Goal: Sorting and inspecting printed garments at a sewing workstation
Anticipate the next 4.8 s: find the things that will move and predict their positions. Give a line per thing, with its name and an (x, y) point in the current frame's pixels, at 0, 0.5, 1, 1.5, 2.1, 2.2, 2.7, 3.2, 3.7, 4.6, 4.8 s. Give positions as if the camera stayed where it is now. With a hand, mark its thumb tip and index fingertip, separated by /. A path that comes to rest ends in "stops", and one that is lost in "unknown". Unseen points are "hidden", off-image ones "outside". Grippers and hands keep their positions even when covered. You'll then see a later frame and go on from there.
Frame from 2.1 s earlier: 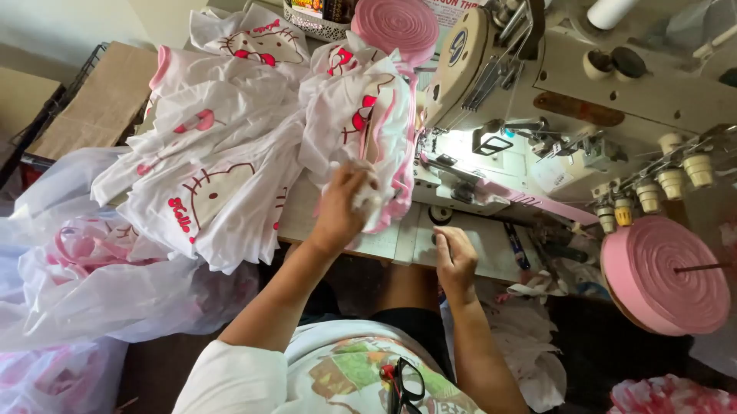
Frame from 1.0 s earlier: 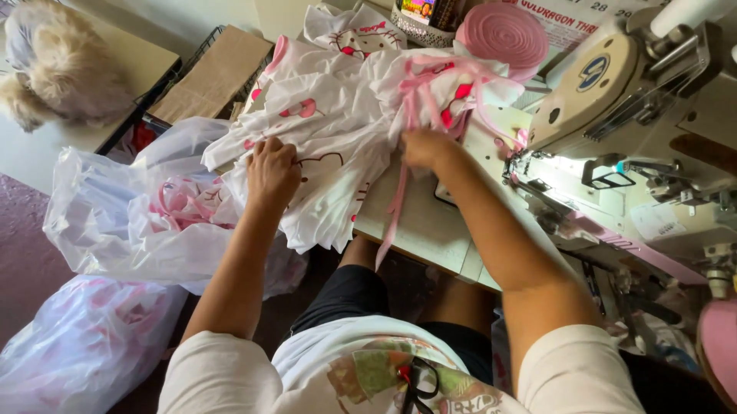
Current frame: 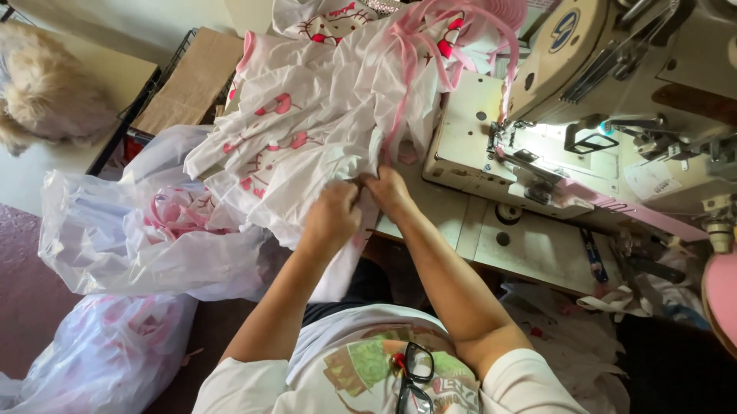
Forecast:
white Hello Kitty garment: (349, 184) (410, 192) (369, 202) (454, 190) (465, 195) (465, 200) (472, 206) (472, 208) (468, 168) (485, 183) (468, 202)
left hand: (355, 209)/(354, 203) (332, 179)/(335, 161) (270, 118)/(282, 124) (450, 132)/(458, 100) (452, 144)/(452, 149) (463, 155)/(463, 158) (468, 176)/(475, 173) (485, 182)/(497, 156) (405, 194)/(416, 184) (460, 204)/(469, 198) (444, 200)/(447, 192)
right hand: (360, 172)/(366, 183) (447, 207)/(444, 181) (411, 251)/(404, 234) (461, 226)/(451, 223) (466, 225)/(460, 220) (465, 222)/(459, 217) (475, 223)/(471, 222) (483, 233)/(477, 237) (483, 222)/(478, 224) (487, 205)/(484, 212) (484, 200)/(484, 207)

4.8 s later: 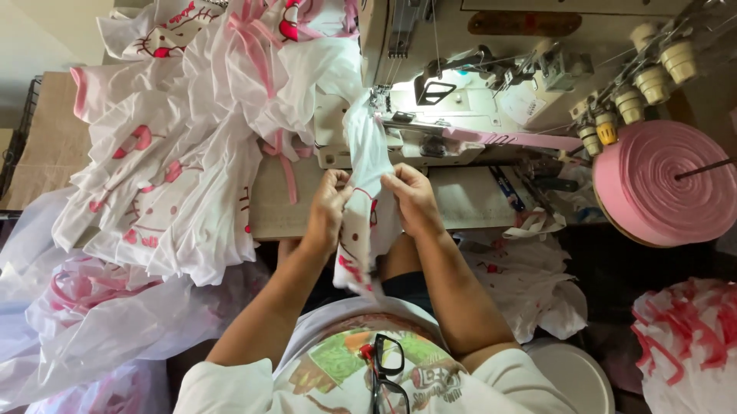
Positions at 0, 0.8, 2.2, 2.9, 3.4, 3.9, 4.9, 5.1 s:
white Hello Kitty garment: (365, 184) (369, 193) (314, 62) (346, 219) (402, 187) (265, 163) (334, 188) (354, 194)
left hand: (349, 187)/(351, 177) (344, 232)/(356, 223) (351, 99)/(355, 71) (337, 201)/(333, 186) (312, 269)/(304, 277) (243, 243)/(269, 207) (355, 158)/(357, 143) (370, 168)/(372, 138)
right hand: (384, 176)/(386, 183) (383, 171)/(383, 182) (382, 146)/(377, 135) (336, 195)/(334, 194) (442, 189)/(456, 196) (331, 187)/(328, 186) (374, 197)/(365, 194) (411, 199)/(402, 202)

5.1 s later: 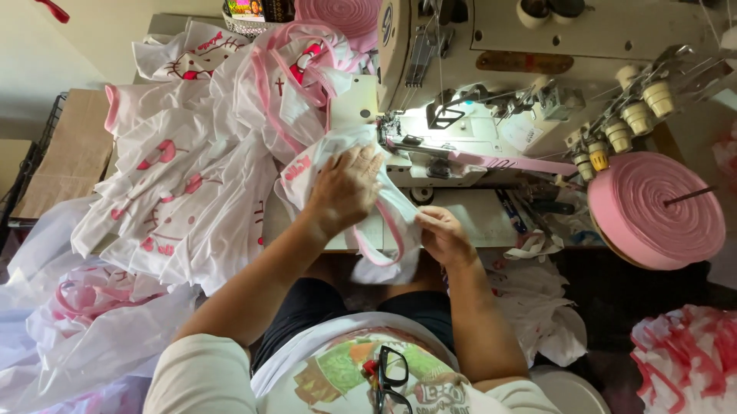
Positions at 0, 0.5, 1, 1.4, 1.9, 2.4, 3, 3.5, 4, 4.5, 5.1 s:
white Hello Kitty garment: (363, 207) (354, 178) (362, 174) (364, 161) (352, 175) (345, 162) (325, 133) (329, 127) stops
white Hello Kitty garment: (188, 219) (188, 219) (188, 219) (188, 219) (188, 219) (188, 219) (188, 219) (197, 198) (260, 214) (257, 221) (263, 225)
left hand: (379, 183)/(382, 156) (378, 198)/(382, 184) (359, 141)/(359, 118) (363, 153)/(364, 119) (319, 230)/(325, 226) (319, 177)/(328, 167) (283, 129)/(278, 103) (160, 162)/(154, 147) (253, 224)/(240, 206) (236, 204)/(229, 200) (212, 208)/(208, 198)
right hand: (416, 213)/(408, 216) (415, 207)/(414, 211) (393, 208)/(392, 214) (388, 196)/(380, 195) (393, 199)/(404, 190) (399, 181)/(397, 168) (348, 195)/(339, 180) (290, 177)/(292, 173) (288, 193)/(300, 185) (294, 194)/(289, 192) (328, 187)/(322, 182)

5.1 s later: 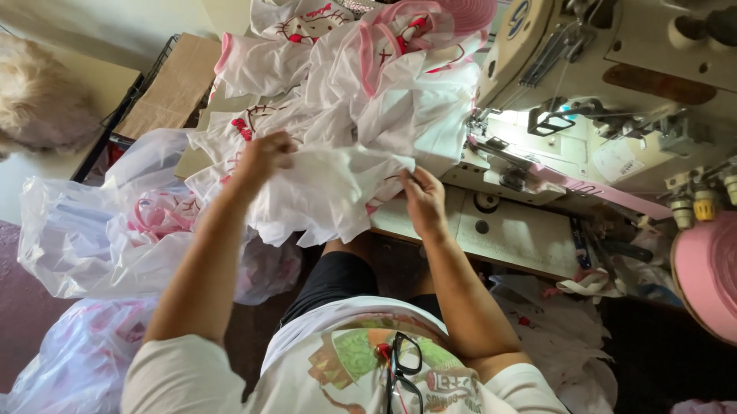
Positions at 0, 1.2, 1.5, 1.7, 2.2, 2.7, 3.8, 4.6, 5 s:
white Hello Kitty garment: (424, 109) (441, 86) (466, 89) stops
white Hello Kitty garment: (334, 190) (343, 173) (330, 171) (346, 177) (421, 177) (435, 197) (451, 150) (449, 199) (478, 195)
left hand: (290, 163)/(289, 153) (336, 127)/(355, 122) (315, 121)/(334, 119) (300, 132)/(307, 131) (432, 113)/(439, 103) (447, 168)/(456, 147) (410, 77)/(414, 50) (417, 217)/(423, 222) (473, 245)/(475, 228)
right hand: (403, 170)/(397, 164) (390, 103)/(396, 85) (349, 187)/(347, 189) (383, 175)/(382, 178) (430, 197)/(430, 204) (458, 225)/(456, 234) (457, 204)/(455, 213) (508, 257)/(497, 255) (533, 206)/(524, 203)

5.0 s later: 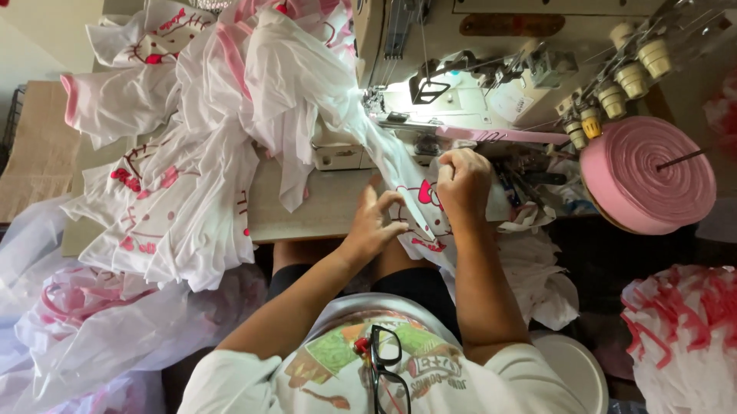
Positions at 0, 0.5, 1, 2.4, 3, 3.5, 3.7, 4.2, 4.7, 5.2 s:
white Hello Kitty garment: (397, 173) (368, 203) (359, 199) (307, 63) (340, 193) (417, 197) (329, 176) (278, 168) (305, 184) (324, 193)
left hand: (406, 224)/(403, 206) (342, 242)/(352, 239) (323, 222)/(335, 221) (339, 105)/(350, 72) (322, 213)/(330, 207) (299, 269)/(296, 267) (309, 242)/(316, 225) (278, 195)/(282, 198) (357, 153)/(370, 139) (366, 150)/(368, 125)
right hand: (450, 168)/(441, 168) (459, 190)/(452, 189) (389, 186)/(381, 190) (374, 151)/(370, 138) (366, 181)/(352, 176) (449, 186)/(460, 186) (339, 196)/(335, 191) (307, 233)/(311, 223) (370, 178)/(367, 150) (406, 199)/(399, 201)

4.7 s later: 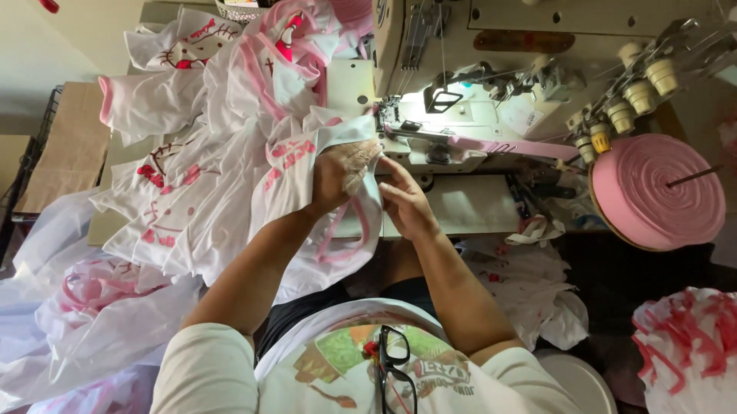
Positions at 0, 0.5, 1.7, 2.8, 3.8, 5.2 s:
white Hello Kitty garment: (317, 190) (334, 199) (352, 167) (329, 120) (335, 104) (335, 104)
white Hello Kitty garment: (182, 209) (182, 209) (182, 209) (182, 209) (204, 217) (293, 225)
left hand: (368, 161)/(381, 148) (377, 159)/(380, 134) (357, 99)/(350, 80) (331, 143)/(346, 134) (190, 216)/(191, 210) (251, 230)/(249, 218)
right hand: (380, 185)/(378, 158) (414, 207)/(407, 208) (388, 188)/(387, 195) (396, 151)/(386, 142) (268, 157)/(271, 124) (314, 176)/(311, 176)

